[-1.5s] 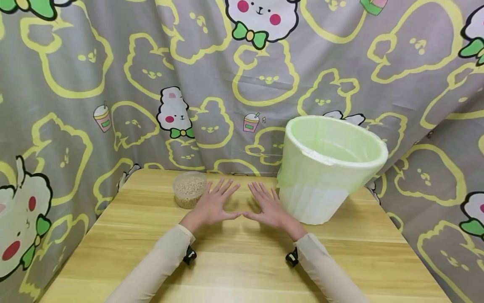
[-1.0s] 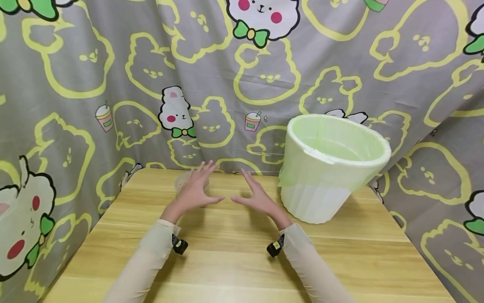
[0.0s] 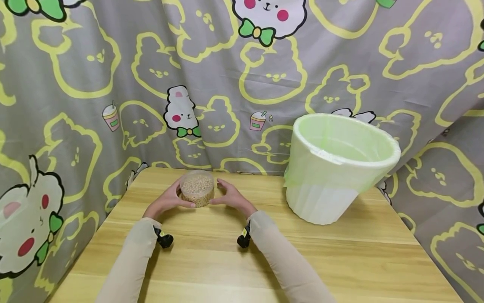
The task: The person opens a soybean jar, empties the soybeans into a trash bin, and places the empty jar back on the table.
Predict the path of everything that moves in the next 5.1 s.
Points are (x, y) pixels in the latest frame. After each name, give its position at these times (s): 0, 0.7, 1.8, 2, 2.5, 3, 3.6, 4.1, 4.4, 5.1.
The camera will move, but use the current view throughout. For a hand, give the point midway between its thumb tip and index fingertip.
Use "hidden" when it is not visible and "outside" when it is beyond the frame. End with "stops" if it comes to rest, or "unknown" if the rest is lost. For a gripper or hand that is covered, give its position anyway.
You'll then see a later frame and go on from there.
clear round plastic jar: (197, 190) (200, 190) (248, 161) (247, 160) (247, 159) (255, 163) (253, 164) (253, 176) (253, 167) (252, 168)
clear round plastic lid: (197, 183) (200, 184) (248, 152) (247, 152) (248, 153) (257, 158) (253, 159) (254, 167) (254, 161) (255, 163)
left hand: (191, 189) (195, 191) (243, 159) (243, 159) (247, 162) (252, 166) (251, 168) (253, 178) (252, 171) (250, 171)
right hand: (213, 190) (210, 191) (262, 164) (261, 165) (262, 164) (263, 161) (260, 163) (258, 170) (261, 163) (260, 166)

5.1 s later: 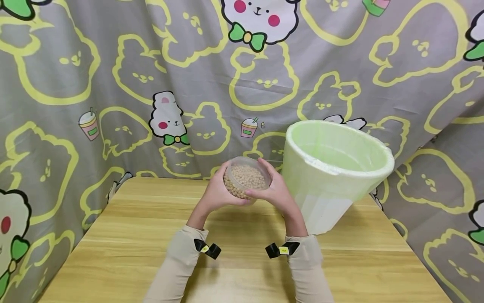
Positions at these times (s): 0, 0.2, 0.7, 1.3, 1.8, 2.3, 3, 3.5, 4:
clear round plastic jar: (246, 180) (245, 181) (242, 183) (216, 169) (216, 168) (220, 169) (223, 171) stops
clear round plastic lid: (249, 175) (248, 175) (251, 175) (254, 171) (255, 194) (256, 227) (256, 237) stops
left hand: (243, 181) (244, 183) (242, 182) (215, 167) (213, 166) (216, 167) (220, 169) stops
right hand: (253, 175) (252, 175) (254, 174) (255, 171) (257, 194) (258, 225) (258, 237) (257, 239) (259, 196)

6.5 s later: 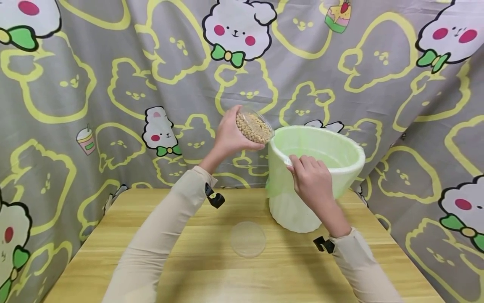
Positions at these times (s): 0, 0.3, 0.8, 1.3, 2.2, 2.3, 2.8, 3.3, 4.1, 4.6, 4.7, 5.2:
clear round plastic jar: (253, 128) (256, 126) (260, 126) (262, 125) (265, 124) (265, 124) (266, 123) (268, 124) (269, 124) (272, 124) stops
left hand: (253, 124) (256, 124) (260, 123) (263, 122) (267, 121) (267, 121) (268, 121) (271, 123) (273, 123) (275, 123) stops

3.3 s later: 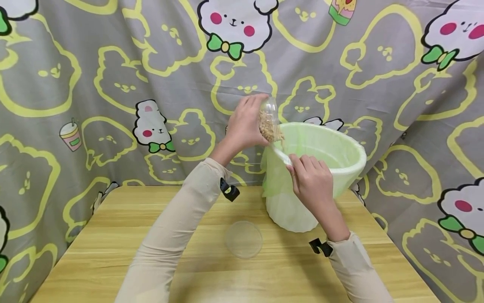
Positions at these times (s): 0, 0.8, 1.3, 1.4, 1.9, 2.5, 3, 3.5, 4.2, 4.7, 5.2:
clear round plastic jar: (268, 121) (269, 121) (272, 121) (272, 121) (275, 121) (280, 122) (282, 124) (285, 125) (289, 128) (293, 129) (298, 132)

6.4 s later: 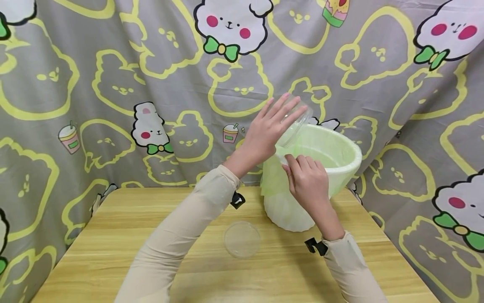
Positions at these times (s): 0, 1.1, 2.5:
clear round plastic jar: (291, 125) (212, 170) (194, 217)
left hand: (288, 116) (205, 171) (188, 216)

